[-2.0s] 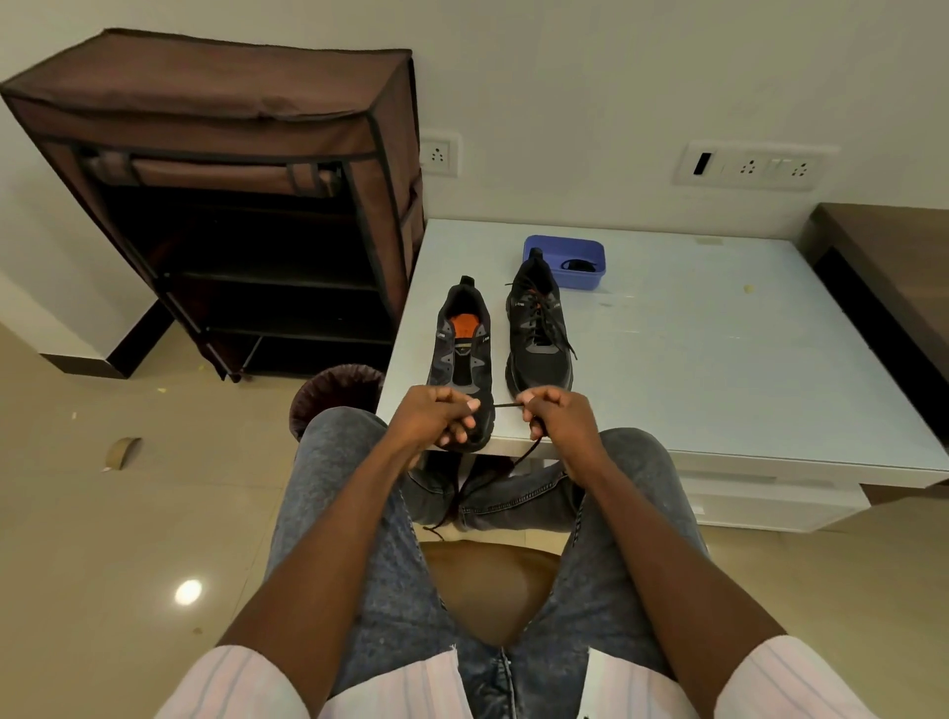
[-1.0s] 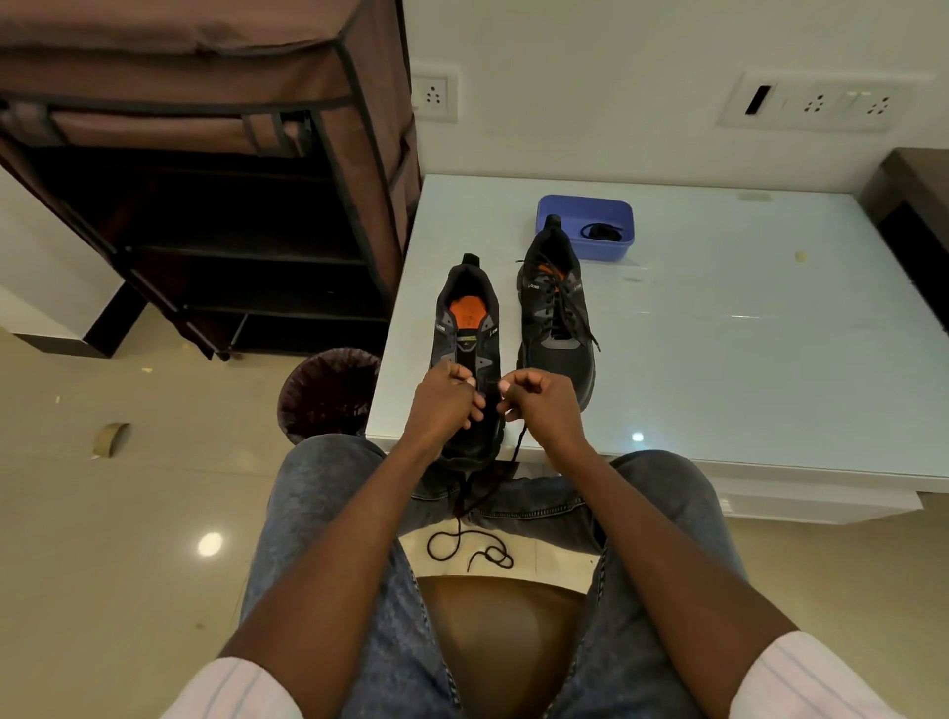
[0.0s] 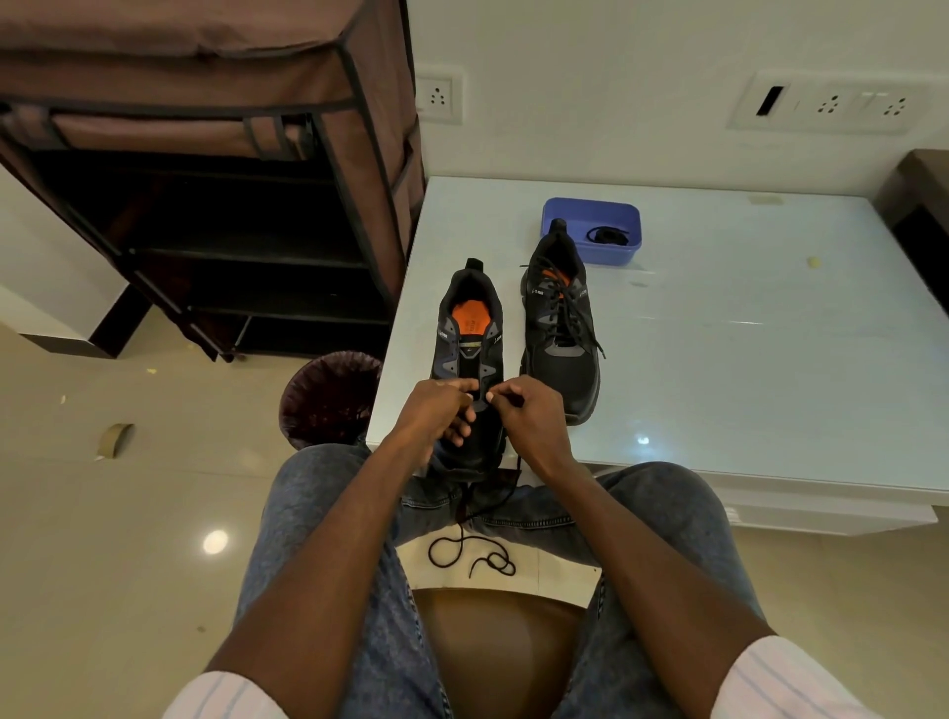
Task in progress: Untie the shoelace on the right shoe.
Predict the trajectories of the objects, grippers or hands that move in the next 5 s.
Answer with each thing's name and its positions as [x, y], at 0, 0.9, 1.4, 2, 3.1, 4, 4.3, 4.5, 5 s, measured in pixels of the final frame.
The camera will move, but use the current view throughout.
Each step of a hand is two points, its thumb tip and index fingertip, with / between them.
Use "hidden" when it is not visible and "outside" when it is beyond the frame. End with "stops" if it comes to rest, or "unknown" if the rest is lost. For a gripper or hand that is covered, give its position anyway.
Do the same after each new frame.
black shoelace: [482, 510] [477, 509] [480, 505] [464, 535] [480, 505] [477, 506] [479, 500] [481, 500] [475, 484]
left hand: [461, 401]/[472, 385] [473, 393]/[470, 405] [467, 533]/[443, 550] [459, 538]/[443, 543] [491, 436]/[456, 455] [487, 423]/[455, 435] [465, 423]/[455, 427] [464, 429]/[456, 439] [460, 423]/[461, 436]
right hand: [496, 393]/[490, 394] [478, 373]/[493, 370] [471, 379]/[497, 371] [468, 382]/[496, 374] [471, 379]/[498, 372] [475, 379]/[501, 380] [474, 380]/[497, 383] [476, 378]/[499, 386] [480, 427]/[457, 400]

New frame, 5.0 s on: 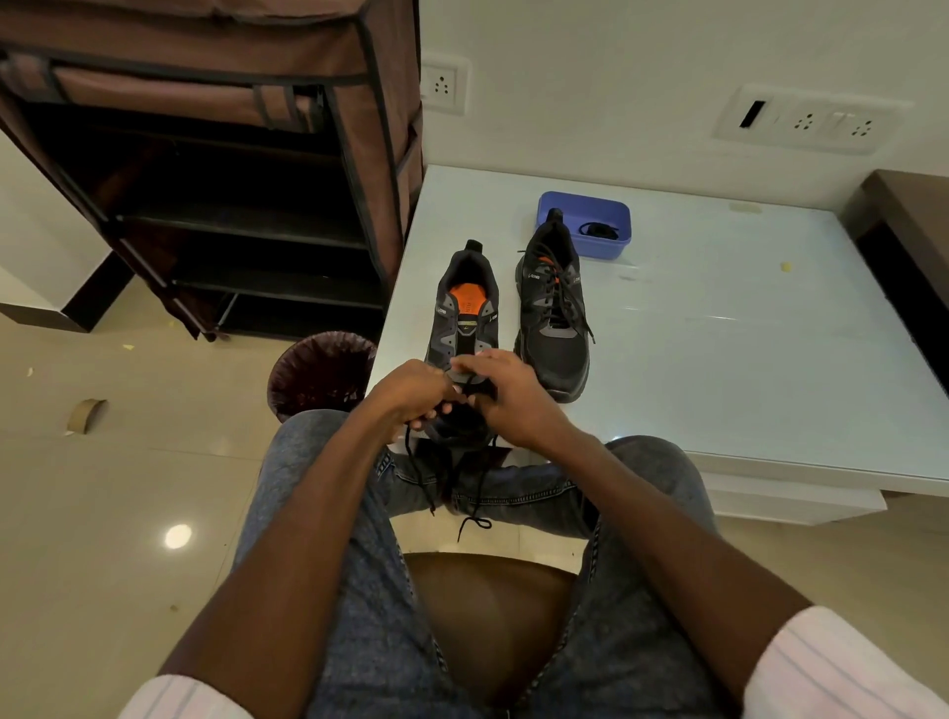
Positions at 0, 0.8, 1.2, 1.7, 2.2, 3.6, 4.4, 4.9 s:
black shoelace: [472, 452] [498, 410] [496, 411] [503, 405] [492, 430] [479, 459] [499, 447] [501, 447]
left hand: [458, 393]/[459, 406] [444, 372]/[445, 383] [448, 374]/[448, 383] [441, 373]/[441, 379] [454, 374]/[448, 381] [432, 366]/[435, 367] [435, 370]/[437, 366] [436, 376]/[437, 370]
right hand: [478, 397]/[456, 371] [552, 371]/[540, 369] [525, 365]/[511, 375] [526, 368]/[513, 385] [500, 389]/[501, 360] [466, 363]/[459, 364] [460, 373]/[453, 368] [462, 374]/[454, 366]

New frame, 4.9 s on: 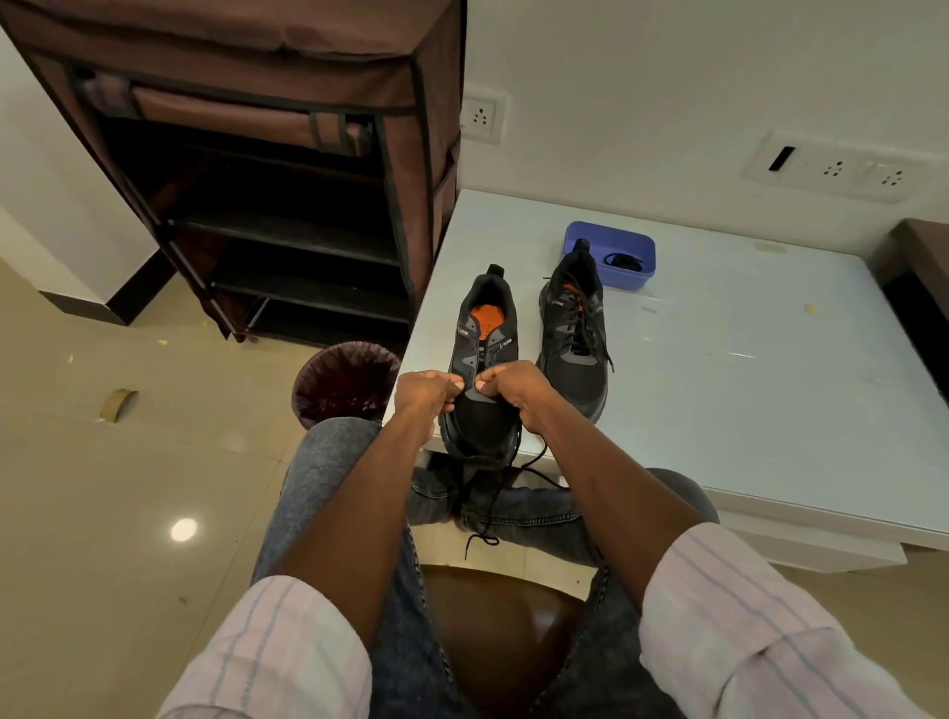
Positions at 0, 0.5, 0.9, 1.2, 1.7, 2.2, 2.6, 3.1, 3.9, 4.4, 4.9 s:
black shoelace: [516, 467] [513, 467] [525, 459] [523, 457] [518, 454] [499, 467] [504, 457] [493, 479] [481, 489] [482, 491] [509, 469]
left hand: [457, 393]/[460, 387] [453, 389]/[460, 387] [457, 382]/[458, 389] [449, 464]/[446, 474] [463, 391]/[445, 393] [473, 496]/[456, 491] [473, 414]/[463, 416] [479, 387]/[454, 397] [476, 418]/[450, 417] [462, 458]/[458, 466] [475, 408]/[469, 403]
right hand: [483, 393]/[476, 384] [483, 388]/[472, 390] [489, 361]/[508, 345] [486, 358]/[505, 373] [479, 370]/[508, 375] [482, 366]/[513, 372] [482, 366]/[513, 372] [483, 367]/[514, 377] [482, 367]/[512, 374] [484, 366]/[516, 375] [511, 420]/[516, 416]

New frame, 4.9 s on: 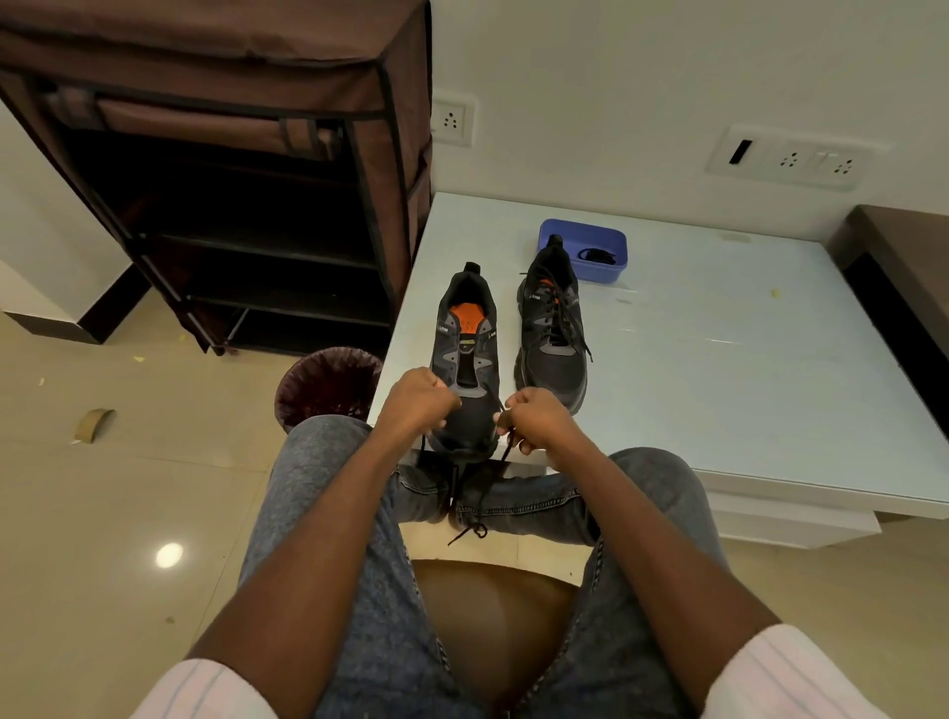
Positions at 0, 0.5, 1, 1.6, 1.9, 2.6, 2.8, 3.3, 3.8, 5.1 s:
black shoelace: [494, 460] [501, 386] [507, 388] [503, 391] [500, 399] [496, 434] [495, 435] [503, 440] [504, 437] [503, 419]
left hand: [457, 401]/[452, 397] [465, 388]/[469, 404] [453, 384]/[452, 393] [437, 381]/[437, 387] [442, 379]/[451, 380] [458, 371]/[450, 363] [445, 360]/[445, 360] [432, 369]/[438, 368] [439, 376]/[442, 368] [433, 368]/[440, 373]
right hand: [493, 411]/[498, 407] [548, 378]/[543, 387] [562, 387]/[549, 388] [552, 383]/[542, 396] [509, 390]/[510, 364] [467, 386]/[460, 384] [475, 373]/[467, 373] [465, 372]/[455, 373] [463, 374]/[453, 373] [486, 355]/[473, 350]

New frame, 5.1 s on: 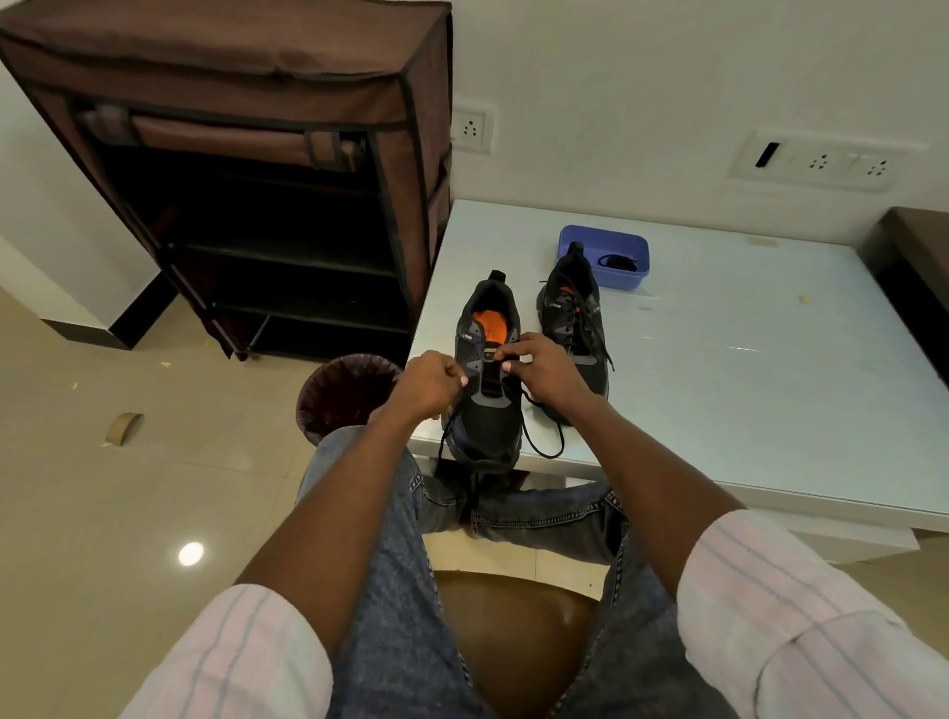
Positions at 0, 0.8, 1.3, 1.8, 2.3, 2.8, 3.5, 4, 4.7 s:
black shoelace: [525, 430] [444, 370] [452, 406] [444, 386] [442, 430] [459, 436] [543, 448] [527, 412] [513, 398]
left hand: [454, 377]/[461, 382] [387, 350]/[378, 349] [442, 374]/[442, 378] [404, 388]/[395, 382] [464, 406]/[449, 409] [469, 404]/[469, 404] [500, 387]/[497, 395] [504, 394]/[508, 382] [504, 385]/[503, 369]
right hand: [507, 364]/[494, 360] [504, 366]/[493, 360] [503, 366]/[493, 363] [503, 365]/[493, 364] [501, 364]/[487, 357] [481, 407]/[487, 392] [528, 384]/[528, 382] [519, 394]/[520, 396] [529, 392]/[525, 390]

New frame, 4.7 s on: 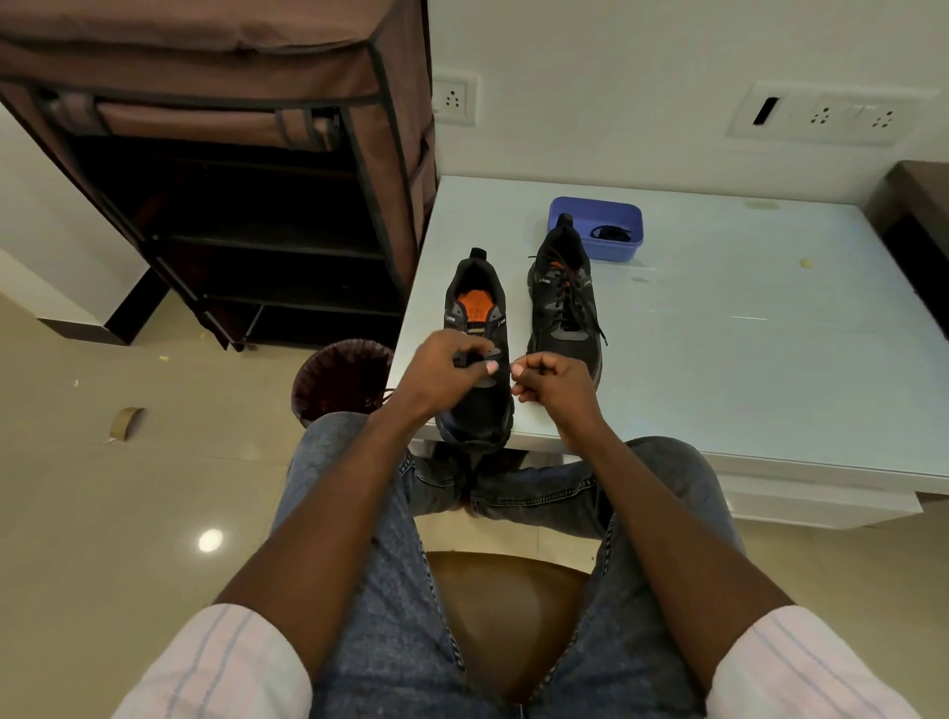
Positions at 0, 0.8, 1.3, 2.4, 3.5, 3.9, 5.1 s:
black shoelace: [501, 378] [454, 387] [417, 387] [419, 394] [476, 368] [521, 359] [526, 351]
left hand: [489, 365]/[490, 348] [464, 345]/[470, 344] [477, 358]/[479, 360] [481, 358]/[458, 337] [473, 349]/[453, 350] stops
right hand: [517, 371]/[513, 369] [505, 380]/[495, 363] [507, 385]/[509, 358] [509, 372]/[506, 365] [514, 357]/[508, 359] [565, 344]/[572, 318] [542, 347]/[529, 339]

